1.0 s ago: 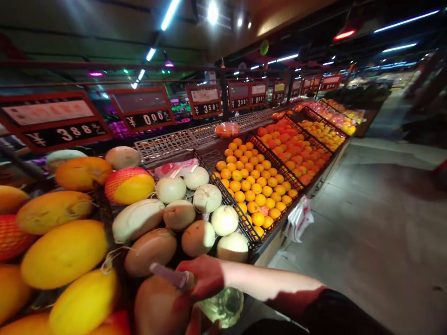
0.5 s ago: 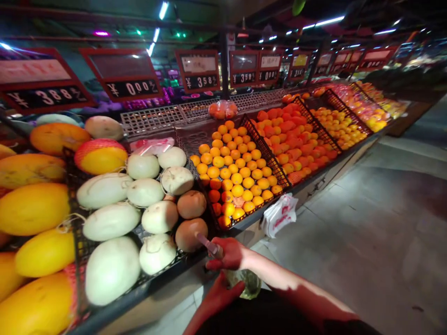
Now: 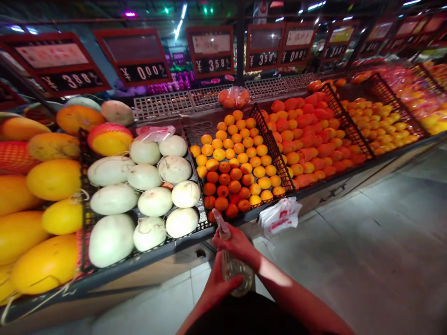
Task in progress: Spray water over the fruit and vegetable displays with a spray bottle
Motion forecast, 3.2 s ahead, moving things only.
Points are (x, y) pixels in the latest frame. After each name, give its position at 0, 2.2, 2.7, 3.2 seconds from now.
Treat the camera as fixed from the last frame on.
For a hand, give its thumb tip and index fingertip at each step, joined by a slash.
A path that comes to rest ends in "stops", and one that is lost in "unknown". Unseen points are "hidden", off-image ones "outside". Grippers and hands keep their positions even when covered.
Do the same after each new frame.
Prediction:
clear yellowish spray bottle: (233, 262) (279, 228) (304, 211) (288, 213)
left hand: (239, 275)/(233, 248) (289, 227)/(271, 217) (317, 218)/(302, 199) (298, 216)/(280, 202)

